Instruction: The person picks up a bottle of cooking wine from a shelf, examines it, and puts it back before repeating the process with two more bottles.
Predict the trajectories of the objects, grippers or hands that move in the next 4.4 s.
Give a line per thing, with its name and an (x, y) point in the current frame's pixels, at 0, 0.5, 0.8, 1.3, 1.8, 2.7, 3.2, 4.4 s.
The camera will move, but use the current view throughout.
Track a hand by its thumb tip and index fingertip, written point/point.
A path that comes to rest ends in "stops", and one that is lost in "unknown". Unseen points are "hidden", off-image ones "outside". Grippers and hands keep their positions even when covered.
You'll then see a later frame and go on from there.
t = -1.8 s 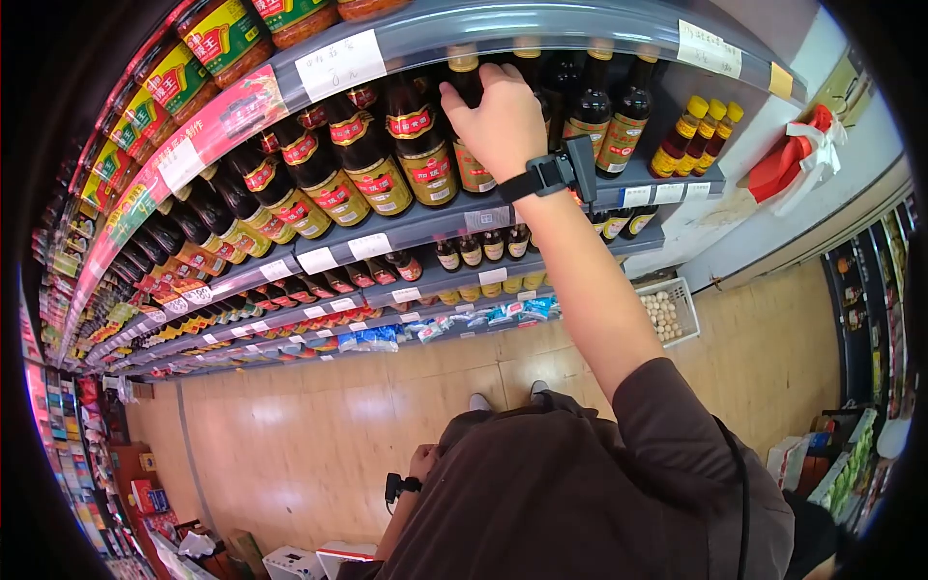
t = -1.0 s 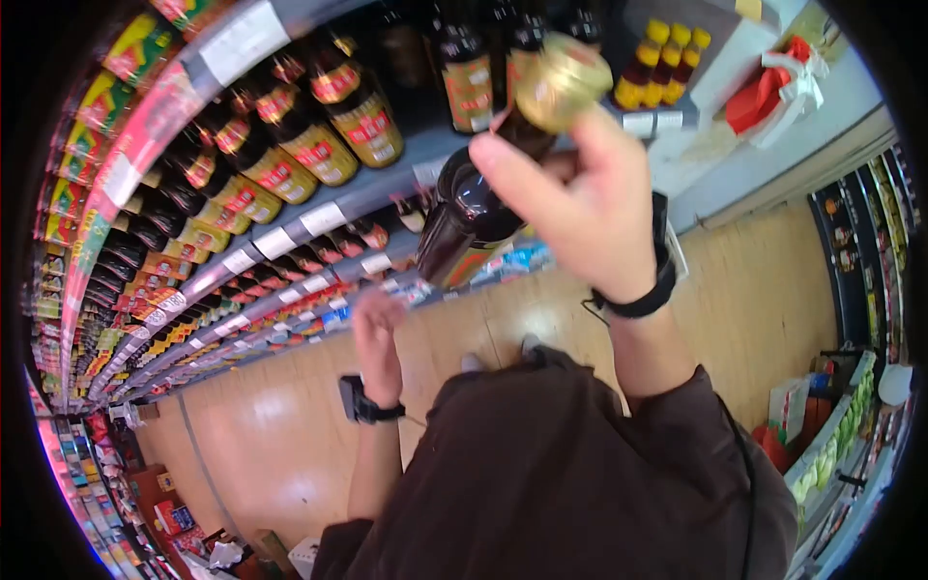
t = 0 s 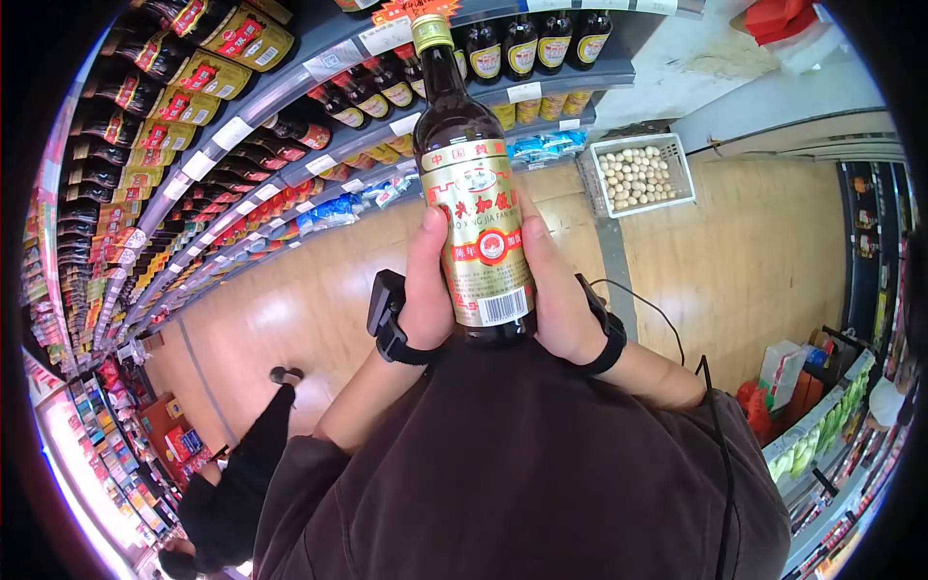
dark cooking wine bottle with gold cap and gold-red label: (470, 196) (491, 194) (470, 201) (457, 195) (439, 187) (412, 180) (404, 188) (388, 190)
left hand: (422, 204)/(487, 189) (468, 202)/(436, 138) (435, 205)/(411, 142) (422, 204)/(398, 140) (400, 202)/(391, 136) (364, 197)/(390, 138) (349, 200)/(385, 160) (333, 209)/(388, 172)
right hand: (534, 214)/(494, 177) (547, 212)/(520, 172) (524, 224)/(508, 165) (513, 228)/(499, 164) (486, 226)/(485, 151) (471, 229)/(459, 153) (460, 234)/(449, 159) (439, 240)/(432, 162)

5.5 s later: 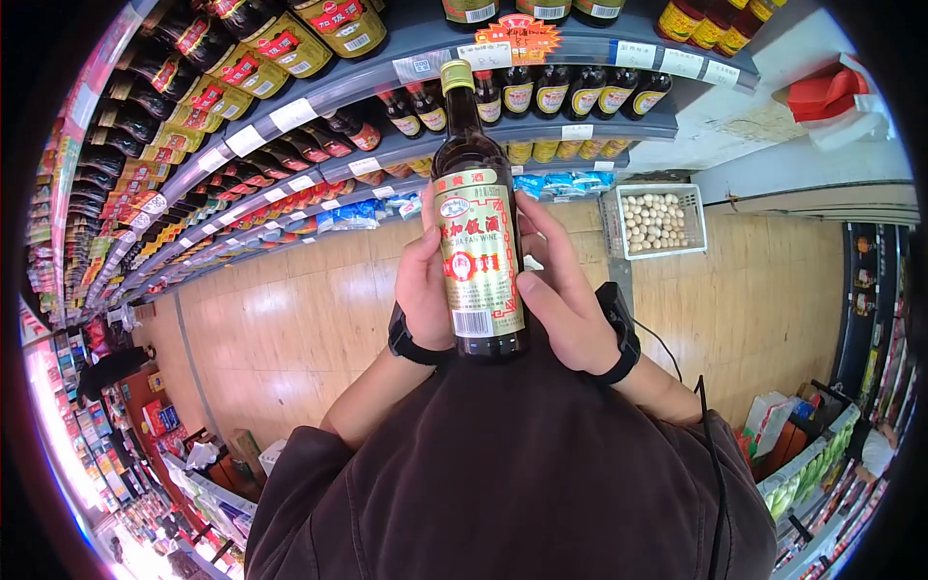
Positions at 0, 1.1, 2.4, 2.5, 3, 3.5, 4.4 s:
dark cooking wine bottle with gold cap and gold-red label: (476, 216) (489, 206) (500, 211) (501, 210) (500, 208) (498, 207) (484, 221)
left hand: (413, 226)/(463, 199) (441, 208)/(456, 165) (471, 209)/(447, 149) (472, 209)/(448, 146) (470, 211)/(447, 149) (470, 220)/(450, 147) (423, 131)/(463, 114)
right hand: (518, 278)/(524, 196) (495, 326)/(528, 199) (536, 347)/(520, 209) (536, 345)/(522, 208) (533, 349)/(523, 213) (521, 343)/(531, 211) (493, 328)/(515, 219)

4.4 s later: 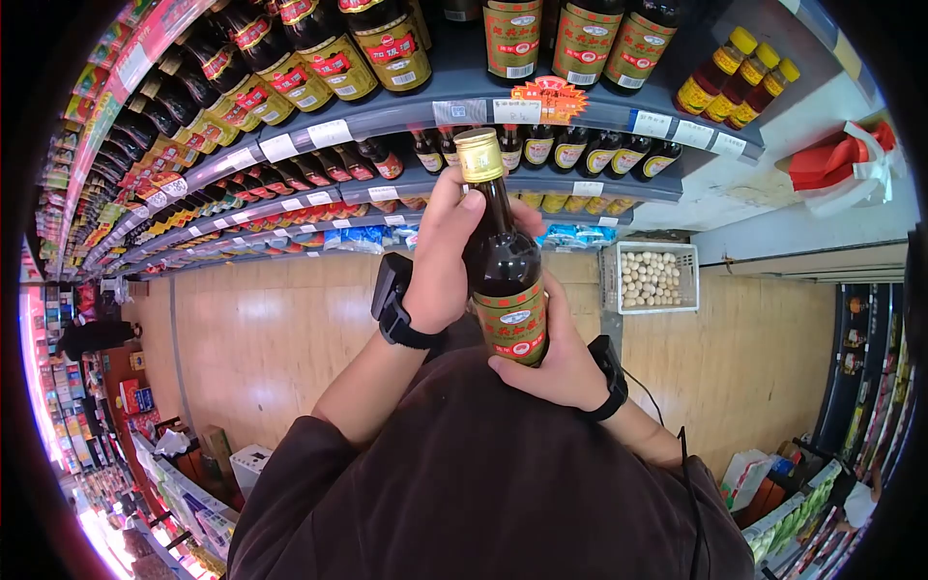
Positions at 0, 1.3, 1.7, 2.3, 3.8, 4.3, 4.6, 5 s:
dark cooking wine bottle with gold cap and gold-red label: (503, 268) (514, 272) (505, 273) (517, 283) (535, 323) (545, 324) (543, 320) (544, 309)
left hand: (467, 184)/(498, 171) (487, 184)/(514, 178) (455, 183)/(507, 176) (461, 174)/(529, 178) (507, 221)/(570, 218) (545, 242)/(579, 229) (540, 235)/(574, 226) (539, 223)/(575, 215)
right hand: (496, 364)/(528, 269) (501, 342)/(542, 292) (513, 351)/(524, 290) (549, 341)/(506, 301) (561, 415)/(495, 359) (563, 416)/(502, 360) (566, 410)/(501, 353) (565, 404)/(502, 345)

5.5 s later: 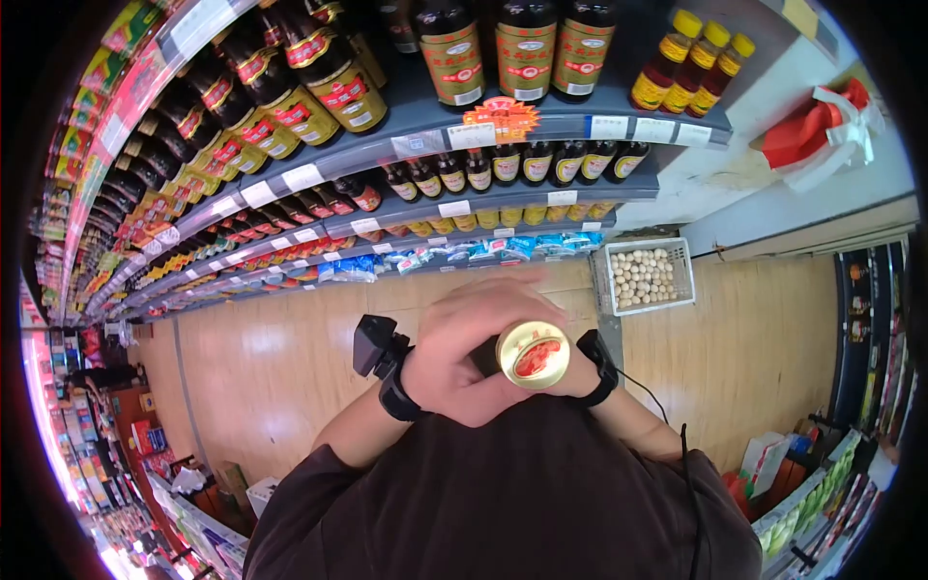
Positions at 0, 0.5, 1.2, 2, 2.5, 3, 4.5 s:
dark cooking wine bottle with gold cap and gold-red label: (515, 352) (506, 334) (487, 313) (479, 306) (496, 335) (484, 370) (457, 301)
left hand: (545, 380)/(551, 321) (529, 355)/(541, 310) (504, 325)/(509, 289) (427, 262)/(451, 256) (478, 284)/(520, 295) (473, 291)/(518, 307) (403, 222)/(436, 166)
right hand: (493, 393)/(488, 302) (483, 365)/(487, 294) (483, 365)/(497, 283) (479, 354)/(520, 271) (474, 375)/(504, 286) (475, 402)/(494, 320) (482, 358)/(486, 290)

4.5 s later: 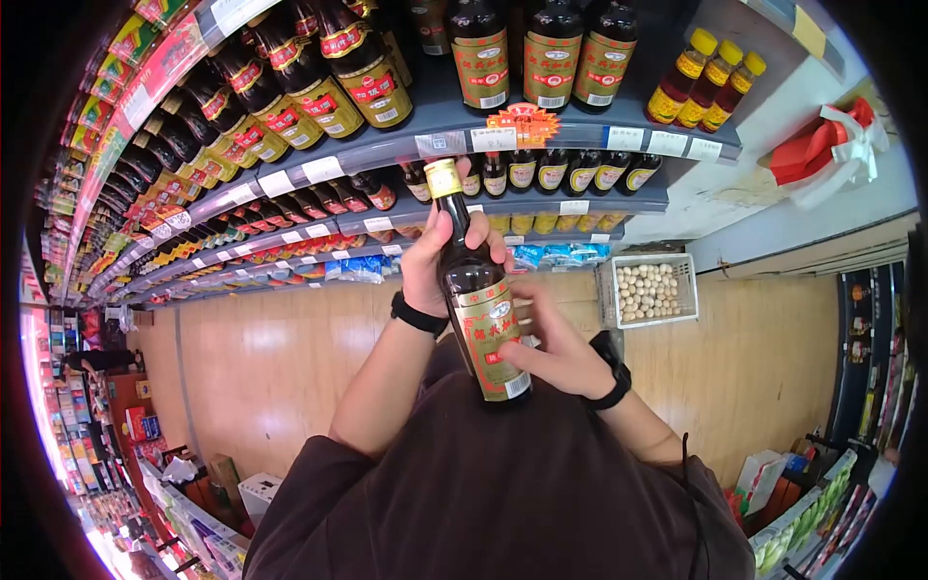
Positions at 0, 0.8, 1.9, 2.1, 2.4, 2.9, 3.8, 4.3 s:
dark cooking wine bottle with gold cap and gold-red label: (477, 294) (465, 264) (428, 65) (414, 56) (413, 51) (410, 54) (413, 46) (413, 46)
left hand: (431, 212)/(464, 163) (496, 278)/(470, 231) (368, 344)/(373, 357) (364, 365)/(365, 376) (379, 357)/(379, 366) stops
right hand: (499, 352)/(505, 286) (474, 321)/(493, 244) (382, 100)/(434, 65) (377, 93)/(429, 48) (379, 86)/(433, 46) (383, 85)/(430, 49) (391, 80)/(451, 33) (396, 84)/(450, 32)

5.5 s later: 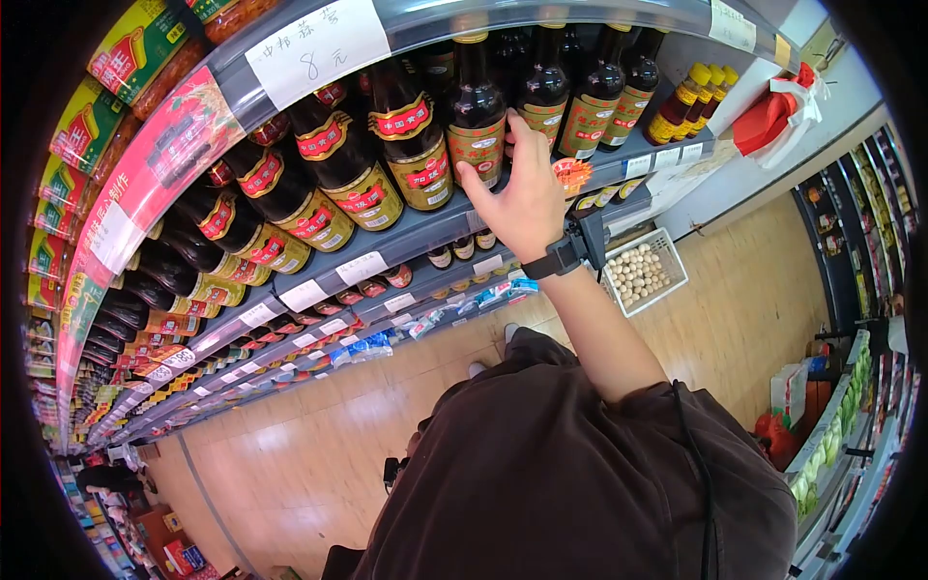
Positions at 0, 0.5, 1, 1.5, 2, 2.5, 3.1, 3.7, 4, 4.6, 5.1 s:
dark cooking wine bottle with gold cap and gold-red label: (635, 87) (635, 87) (635, 87) (635, 87) (638, 100) (650, 103) (701, 136) (588, 265) (567, 296) (555, 302) (560, 303)
right hand: (469, 167)/(515, 113) (607, 159)/(625, 141) (687, 49)/(674, 37) (671, 29)/(647, 11) (644, 40)/(637, 21) (661, 49)/(658, 29) (729, 143)/(746, 107) (724, 116)/(689, 100) (618, 38)/(611, 22) (575, 32)/(568, 31) (583, 39)/(572, 27)

